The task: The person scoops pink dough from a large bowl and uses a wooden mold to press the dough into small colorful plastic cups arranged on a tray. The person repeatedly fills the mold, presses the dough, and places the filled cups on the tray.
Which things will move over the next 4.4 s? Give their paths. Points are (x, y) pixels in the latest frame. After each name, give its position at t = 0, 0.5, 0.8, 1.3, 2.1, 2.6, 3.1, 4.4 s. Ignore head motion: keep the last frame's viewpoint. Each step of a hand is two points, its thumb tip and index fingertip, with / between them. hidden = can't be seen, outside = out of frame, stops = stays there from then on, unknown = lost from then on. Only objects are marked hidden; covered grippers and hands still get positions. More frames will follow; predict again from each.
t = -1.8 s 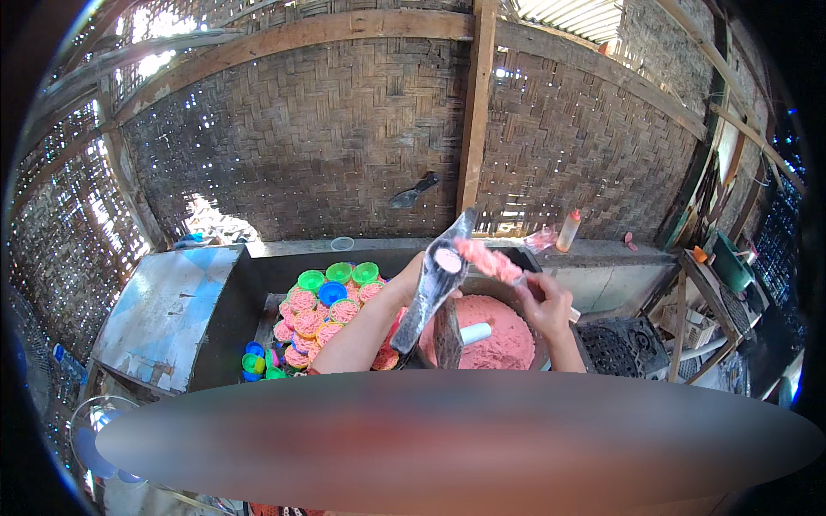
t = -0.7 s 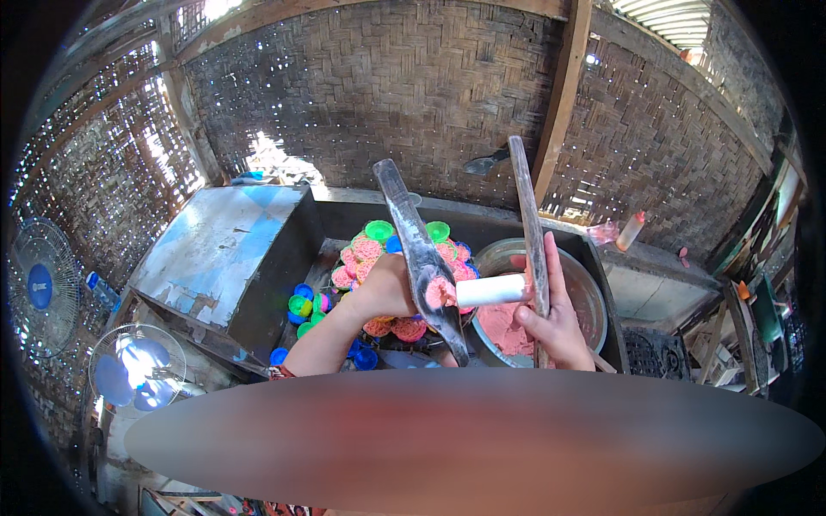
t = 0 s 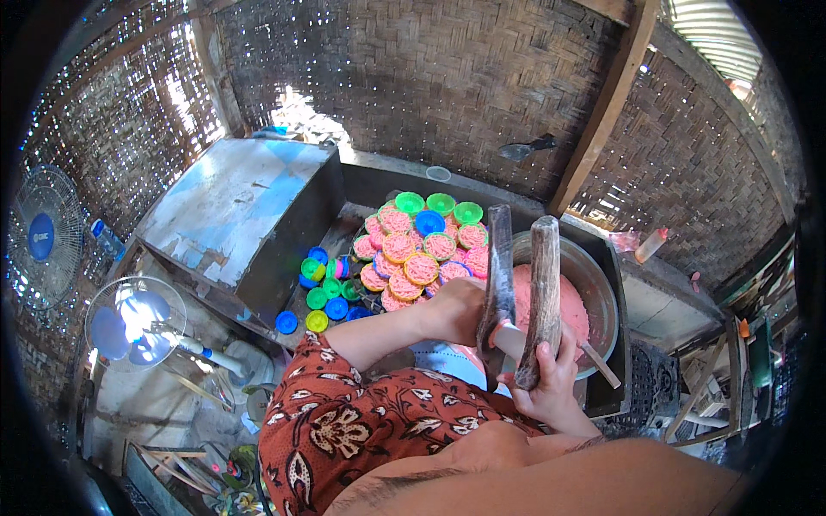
wooden dough press: (519, 322) (344, 294) (218, 321) (210, 306) (222, 294) (231, 297) (229, 304) (256, 282)
round tray stacked with colorful cups: (423, 255) (423, 255) (423, 255) (426, 273) stops
left hand: (490, 339)/(501, 308) (357, 293)/(359, 270) (250, 286)/(235, 269) (223, 293)/(233, 252) (233, 299)/(256, 252) (236, 299)/(263, 250) (233, 309)/(258, 255) (258, 295)/(297, 251)
right hand: (502, 372)/(541, 340) (595, 419)/(619, 324) (662, 403)/(657, 363) (511, 255)/(507, 263) (503, 282)/(500, 290) (484, 328)/(477, 335) (501, 286)/(499, 292) (485, 331)/(480, 337)

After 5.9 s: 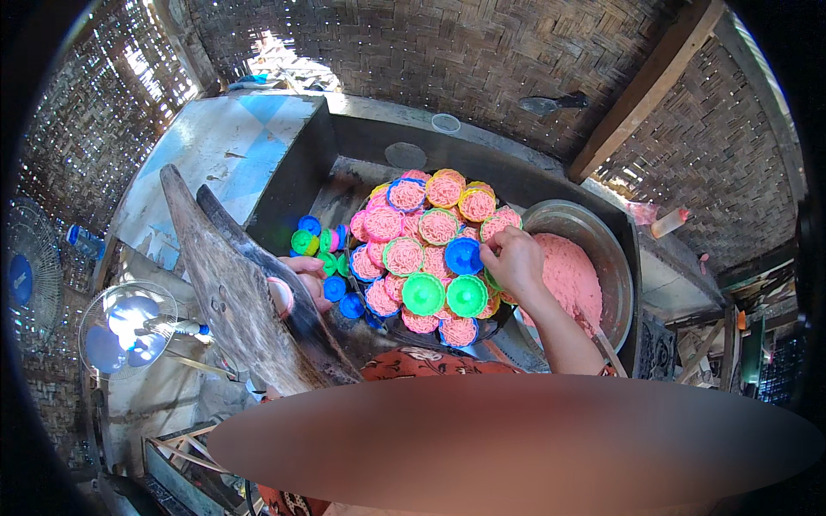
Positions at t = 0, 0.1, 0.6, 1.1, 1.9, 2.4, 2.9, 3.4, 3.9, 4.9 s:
wooden dough press: (256, 297) (256, 296) (285, 272) (492, 254) (516, 218) (495, 208) (488, 213) (493, 224) (552, 233) (540, 252)
left hand: (287, 291)/(303, 259) (287, 283)/(302, 251) (312, 258)/(318, 232) (363, 177)/(428, 5) (394, 98)/(452, 87) (371, 98)/(420, 94) (365, 104)/(406, 111) (368, 104)/(413, 108) (427, 73)/(498, 76) (444, 108)/(480, 129)
right hand: (487, 250)/(494, 250) (486, 250)/(494, 250) (485, 265)/(488, 240) (599, 313)/(507, 308) (601, 239)/(562, 275) (566, 233)/(545, 247) (550, 248)/(531, 246) (559, 264)/(534, 269) (612, 264)/(573, 286) (588, 288)/(572, 325)

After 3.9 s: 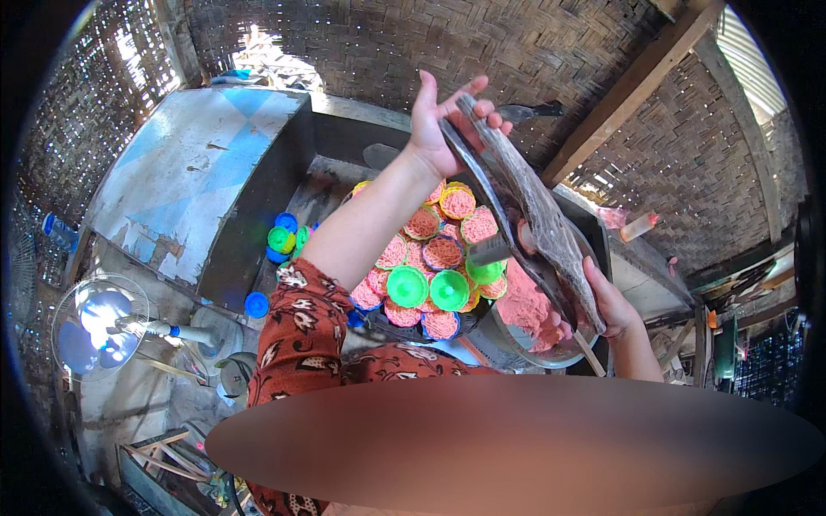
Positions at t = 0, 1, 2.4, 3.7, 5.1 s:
wooden dough press: (532, 226) (519, 246) (579, 209) (330, 177) (294, 241)
wooden dough spatula: (582, 342) (582, 342) (582, 342) (570, 338) (562, 328)
left hand: (418, 73)/(485, 79) (429, 109)/(463, 129) (558, 227)/(554, 205) (229, 206)/(253, 178) (167, 251)/(201, 195)
right hand: (588, 255)/(551, 278) (565, 279)/(551, 316) (582, 273)/(570, 261) (553, 307)/(566, 296) (570, 333)/(571, 329)

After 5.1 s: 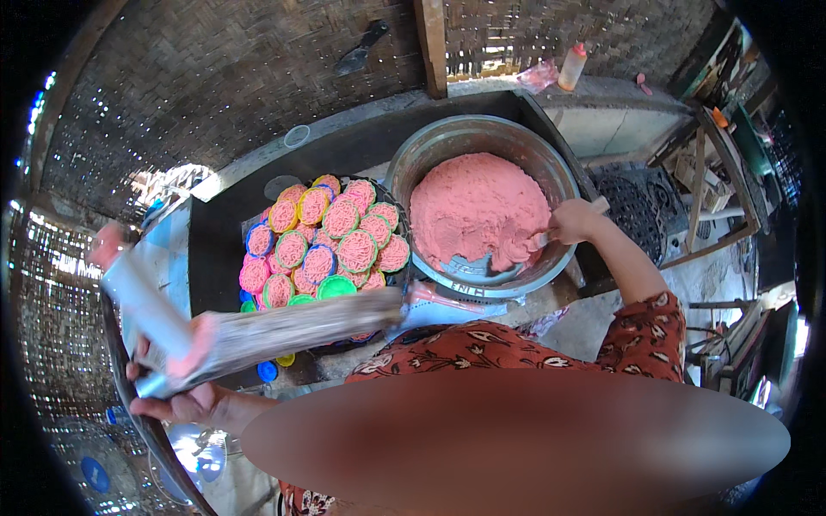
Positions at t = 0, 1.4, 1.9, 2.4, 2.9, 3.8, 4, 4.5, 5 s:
wooden dough press: (200, 351) (393, 217) (433, 227) (437, 220) (437, 215) (434, 182) (426, 188) (418, 181) (338, 212)
wooden dough spatula: (558, 230) (544, 230) (522, 220) (565, 180) (538, 202) (511, 183) (513, 210) (507, 224) (552, 195)
left hand: (139, 411)/(133, 373) (401, 216)/(388, 188) (441, 231)/(423, 207) (443, 213)/(426, 186) (450, 217)/(430, 194) (436, 172)/(435, 162) (434, 168)/(436, 150) (423, 161)/(426, 155) (359, 202)/(346, 178)
right hand: (561, 236)/(562, 230) (584, 252)/(586, 246) (503, 252)/(491, 241) (595, 202)/(603, 184) (535, 229)/(520, 217) (530, 200)/(542, 185) (535, 218)/(542, 205) (531, 234)/(536, 219) (560, 211)/(567, 198)

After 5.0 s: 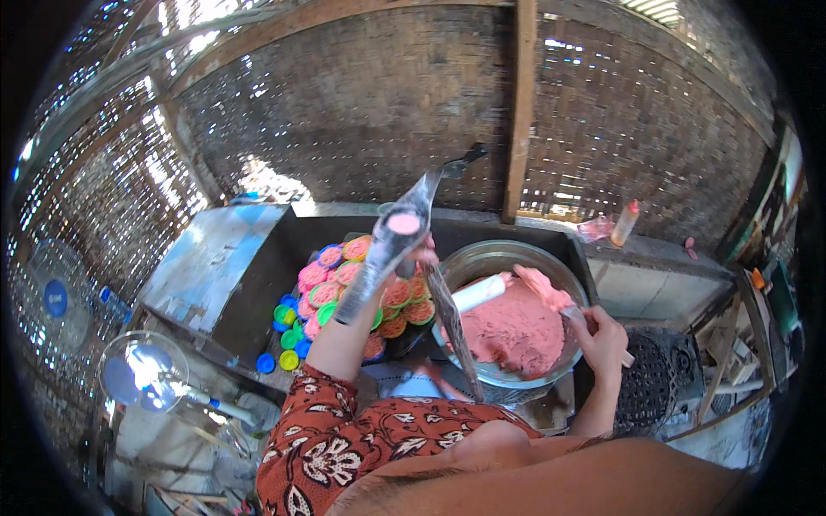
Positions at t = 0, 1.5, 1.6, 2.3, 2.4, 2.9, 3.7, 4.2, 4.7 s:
wooden dough press: (410, 258) (361, 278) (362, 279) (205, 316) (193, 316) (206, 307) (304, 267) (338, 281) (389, 276)
wooden dough spatula: (570, 311) hidden hidden (457, 330) stops
left hand: (428, 258)/(427, 237) (367, 321)/(373, 285) (367, 322)/(375, 283) (213, 302)/(241, 284) (197, 318)/(227, 285) (220, 308)/(247, 279) (299, 291)/(302, 269) (252, 239)/(279, 146) (315, 198)/(336, 197)
right hand: (572, 321)/(581, 313) (361, 351)/(328, 281) (361, 349)/(330, 279) (378, 323)/(373, 278) (381, 334)/(374, 289) (381, 339)/(366, 294) (370, 321)/(361, 310) (448, 286)/(398, 346) (459, 285)/(448, 326)

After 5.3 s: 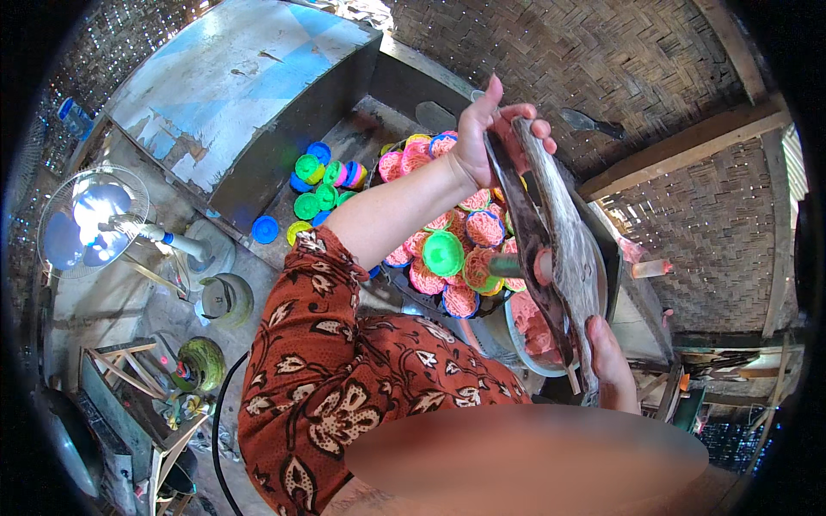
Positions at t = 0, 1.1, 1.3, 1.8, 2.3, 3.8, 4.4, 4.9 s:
wooden dough press: (552, 252) (554, 248) (519, 240) (489, 214) (482, 216) (629, 300) (590, 320) (566, 320)
round tray stacked with colorful cups: (454, 228) (454, 228) (454, 228) (454, 228) (454, 228) (463, 225) (439, 204) (436, 198)
left hand: (489, 76)/(523, 115) (473, 7)/(576, 45) (426, 37)/(513, 59) (382, 44)/(445, 55) (379, 47)/(432, 69) (420, 283)/(402, 215) (415, 245)/(383, 200) (412, 230)/(386, 194)
right hand: (599, 317)/(555, 315) (595, 317)/(537, 314) (575, 294)/(523, 308) (548, 274)/(523, 295) (537, 278)/(524, 304) (595, 381)/(571, 340) (560, 382)/(540, 357) (543, 378)/(524, 357)

